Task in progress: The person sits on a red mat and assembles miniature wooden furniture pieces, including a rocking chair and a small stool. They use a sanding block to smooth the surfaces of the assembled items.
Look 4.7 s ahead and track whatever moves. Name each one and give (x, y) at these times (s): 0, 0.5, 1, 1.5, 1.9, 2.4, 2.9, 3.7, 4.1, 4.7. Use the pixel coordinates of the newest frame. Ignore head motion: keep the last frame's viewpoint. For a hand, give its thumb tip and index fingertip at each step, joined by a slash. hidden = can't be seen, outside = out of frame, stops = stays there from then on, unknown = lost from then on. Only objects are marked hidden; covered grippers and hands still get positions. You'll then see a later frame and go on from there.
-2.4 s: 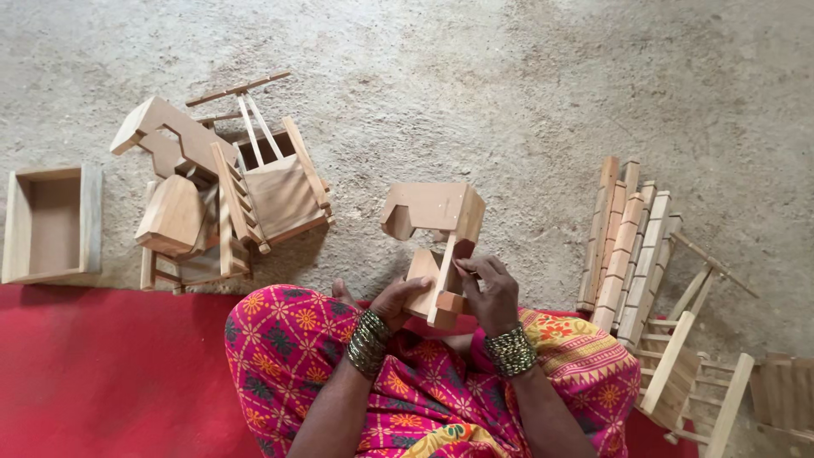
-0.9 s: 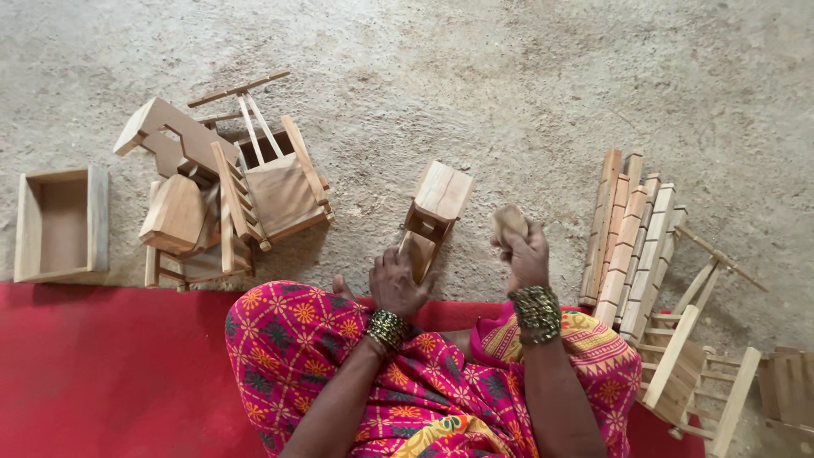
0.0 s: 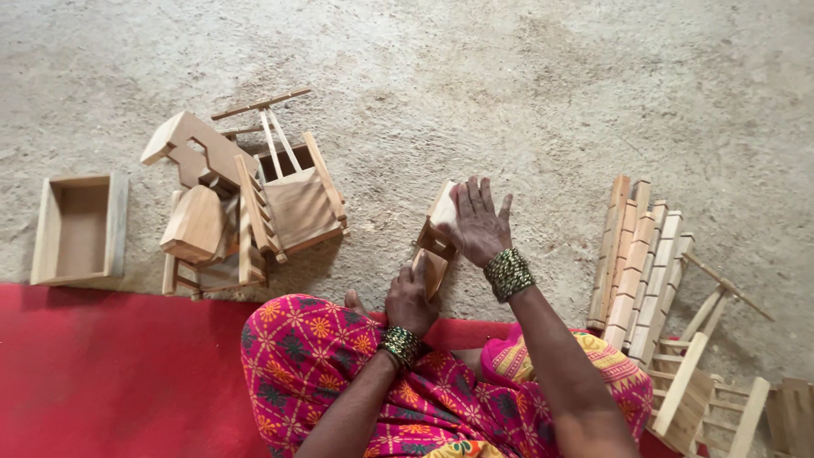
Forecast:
small reddish sandpaper piece: (448, 219) (445, 211) hidden hidden hidden (462, 208) (465, 205) (470, 202) hidden hidden
left hand: (435, 294)/(420, 252) (439, 293)/(423, 252) (449, 288)/(409, 254) (454, 292)/(421, 263) stops
right hand: (431, 236)/(453, 193) (441, 239)/(450, 202) (430, 231)/(451, 189) (424, 221)/(450, 177) (426, 228)/(446, 180) (491, 169)/(481, 153) (435, 233)/(461, 189) (449, 213)/(478, 190) (473, 213)/(492, 200) (447, 198)/(456, 185)

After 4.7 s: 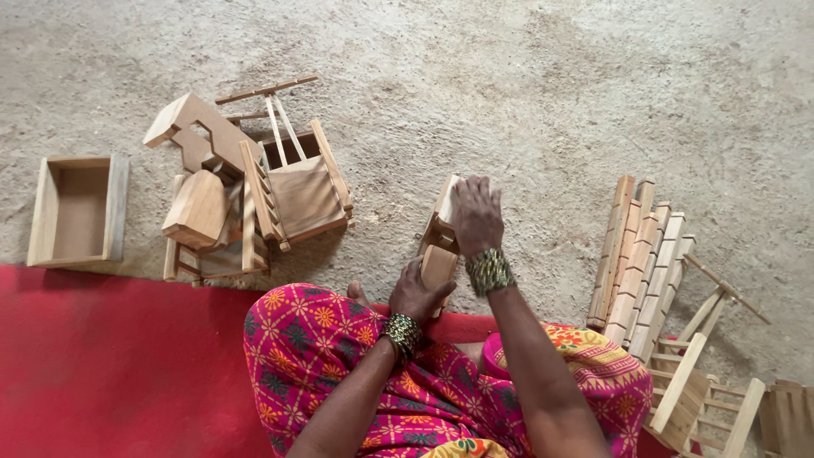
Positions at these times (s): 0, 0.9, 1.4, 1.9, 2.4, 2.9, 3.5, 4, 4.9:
wooden toy tractor body: (445, 237) (449, 229) (450, 231) (455, 231) (457, 230) (456, 229) (462, 237) (457, 235) (433, 234)
small reddish sandpaper piece: hidden hidden hidden hidden hidden hidden (446, 258) (464, 258) (496, 257)
left hand: (457, 285)/(423, 258) (385, 271)/(412, 277) (401, 271)/(431, 279) (429, 276)/(442, 282) (428, 275)/(443, 279) (417, 269)/(437, 277) (395, 267)/(430, 288) (392, 267)/(427, 287) (440, 273)/(420, 246)
right hand: (450, 193)/(460, 180) (404, 275)/(420, 233) (409, 273)/(429, 236) (461, 260)/(474, 242) (483, 290)/(486, 267) (420, 273)/(429, 236) (436, 299)/(437, 283) (436, 300)/(434, 290) (504, 257)/(507, 240)

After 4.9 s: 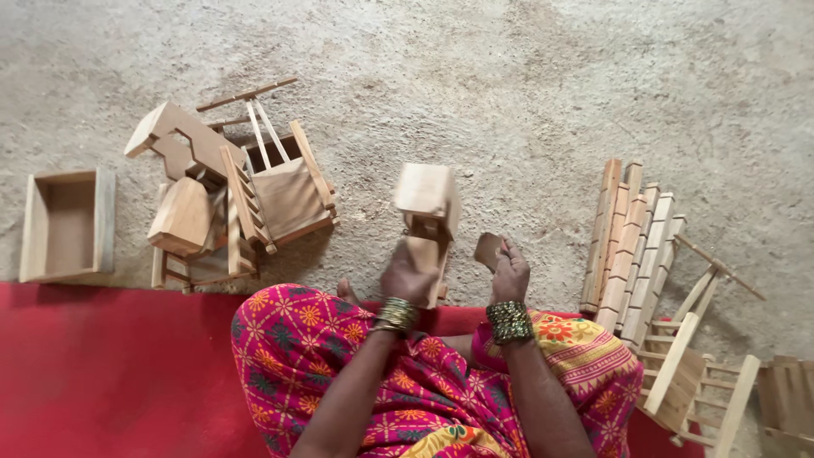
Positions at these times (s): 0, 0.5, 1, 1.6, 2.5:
wooden toy tractor body: (426, 229) (412, 228) (419, 229) (419, 228) (450, 226)
small reddish sandpaper piece: (490, 249) (433, 202) hidden hidden (478, 200)
left hand: (434, 268)/(413, 242) (420, 271)/(399, 255) (424, 273)/(400, 253) (426, 272)/(405, 251) (464, 280)/(424, 237)
right hand: (498, 248)/(500, 231) (439, 168)/(437, 144) (448, 218)/(450, 200) (455, 217)/(456, 196) (495, 195)/(496, 177)

